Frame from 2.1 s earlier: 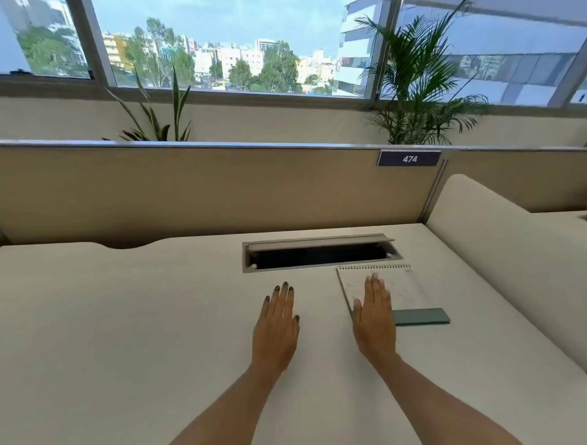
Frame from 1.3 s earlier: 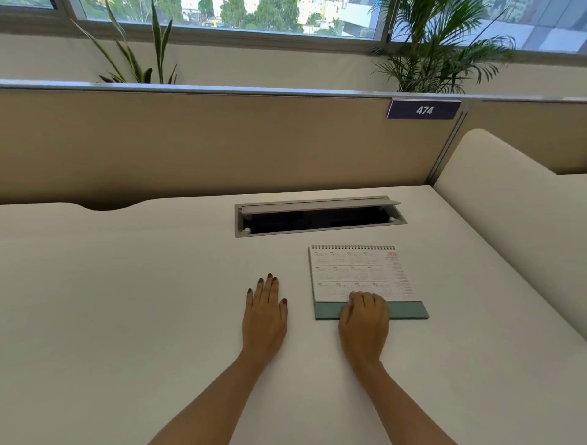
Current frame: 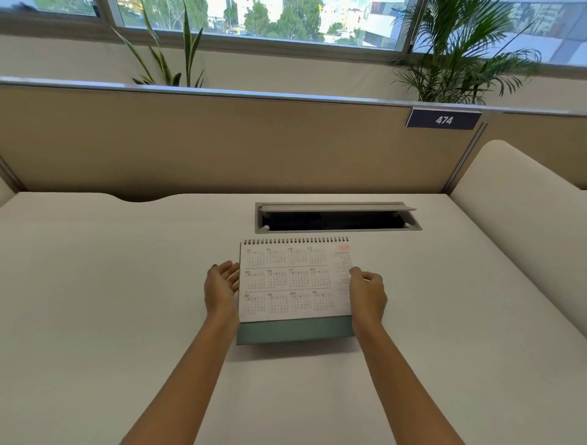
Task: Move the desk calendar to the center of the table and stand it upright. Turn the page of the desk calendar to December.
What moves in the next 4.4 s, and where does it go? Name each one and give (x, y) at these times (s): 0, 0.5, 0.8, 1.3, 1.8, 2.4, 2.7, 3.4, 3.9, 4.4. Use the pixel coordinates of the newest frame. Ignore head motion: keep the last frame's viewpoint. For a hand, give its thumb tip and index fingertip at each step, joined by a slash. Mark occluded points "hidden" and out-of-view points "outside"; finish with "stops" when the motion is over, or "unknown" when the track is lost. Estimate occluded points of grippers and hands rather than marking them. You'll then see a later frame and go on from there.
spiral-bound desk calendar: (295, 290) (265, 281) (264, 281) (264, 281) (265, 284) (263, 291) (259, 285) (262, 287) stops
left hand: (219, 265)/(235, 262) (180, 267)/(198, 256) (176, 268)/(198, 255) (175, 268)/(196, 255) (171, 268)/(196, 256) (166, 269)/(203, 268) (165, 270)/(198, 263) stops
right hand: (357, 269)/(358, 275) (334, 273)/(332, 273) (329, 289)/(336, 281) (320, 304)/(332, 303) (326, 308)/(332, 306) (323, 304)/(318, 296) (300, 249)/(299, 226) (283, 252)/(286, 247) (333, 297)/(341, 286) (324, 304)/(331, 305)

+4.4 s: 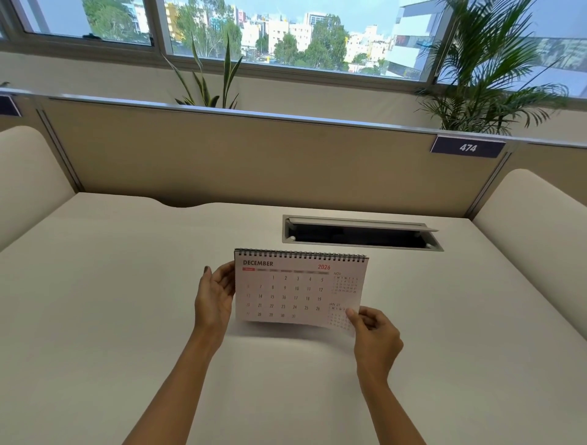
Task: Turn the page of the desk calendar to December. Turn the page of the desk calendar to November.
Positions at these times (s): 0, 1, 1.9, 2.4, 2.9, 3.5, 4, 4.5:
right hand: (350, 309)/(355, 311) (328, 251)/(328, 236) (319, 257)/(323, 243) (352, 306)/(362, 299) (353, 310)/(359, 310) (380, 304)/(357, 309) (333, 265)/(335, 248) (308, 260)/(309, 250)

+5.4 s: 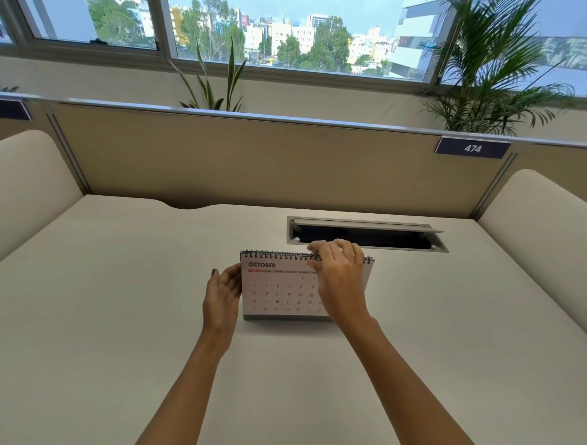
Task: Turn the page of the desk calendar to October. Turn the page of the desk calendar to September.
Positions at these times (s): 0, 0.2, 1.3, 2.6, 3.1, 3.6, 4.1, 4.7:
right hand: (310, 261)/(312, 247) (344, 264)/(353, 251) (355, 314)/(361, 313) (334, 272)/(339, 254) (317, 265)/(318, 254) (315, 268)/(318, 258) (318, 261)/(317, 255) (361, 286)/(376, 270)

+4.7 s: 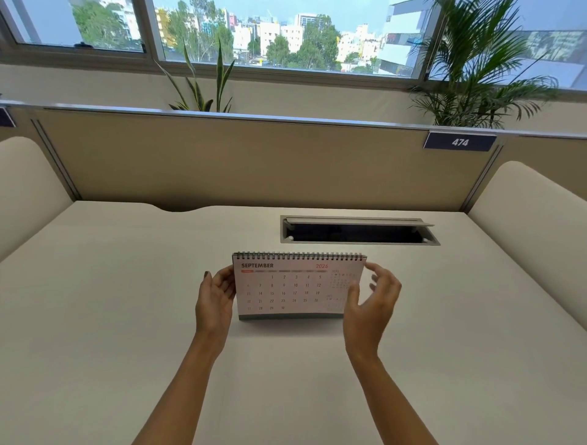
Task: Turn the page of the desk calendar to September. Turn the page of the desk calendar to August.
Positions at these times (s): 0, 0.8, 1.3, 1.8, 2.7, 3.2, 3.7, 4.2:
right hand: (354, 281)/(368, 265) (375, 306)/(352, 310) (314, 278)/(315, 263) (307, 262)/(306, 249) (348, 274)/(362, 257) (352, 307)/(356, 295) (351, 309)/(357, 306) (381, 307)/(362, 311)

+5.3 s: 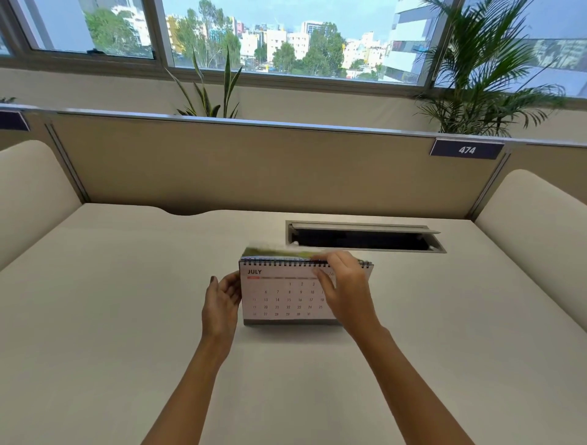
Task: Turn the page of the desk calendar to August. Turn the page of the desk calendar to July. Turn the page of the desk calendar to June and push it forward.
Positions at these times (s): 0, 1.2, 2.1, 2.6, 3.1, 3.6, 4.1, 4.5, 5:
left hand: (217, 276)/(244, 272) (217, 277)/(244, 271) (217, 277)/(244, 272) (223, 279)/(246, 275) (218, 277)/(245, 272) (217, 278)/(244, 273) (217, 276)/(244, 271) (217, 279)/(244, 274) (226, 288)/(251, 282)
right hand: (315, 269)/(314, 256) (358, 314)/(368, 299) (372, 313)/(363, 318) (349, 295)/(339, 279) (311, 276)/(310, 252) (310, 278)/(309, 258) (383, 268)/(384, 266) (379, 281)/(356, 284) (366, 290)/(346, 290)

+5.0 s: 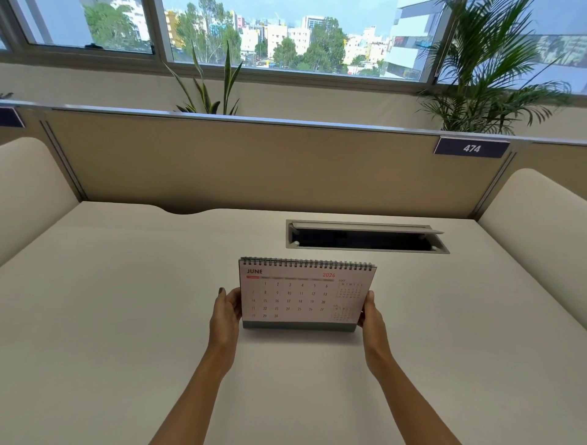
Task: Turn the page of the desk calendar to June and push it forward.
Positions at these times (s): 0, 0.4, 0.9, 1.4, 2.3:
spiral-bound desk calendar: (305, 295) (285, 278) (242, 231) (229, 206) (231, 212)
left hand: (225, 291)/(250, 284) (208, 276)/(234, 269) (173, 226)/(198, 223) (170, 199)/(191, 198) (178, 222)/(189, 219)
right hand: (369, 293)/(348, 292) (346, 279)/(330, 278) (298, 230)/(282, 236) (278, 203)/(264, 213) (276, 228)/(270, 231)

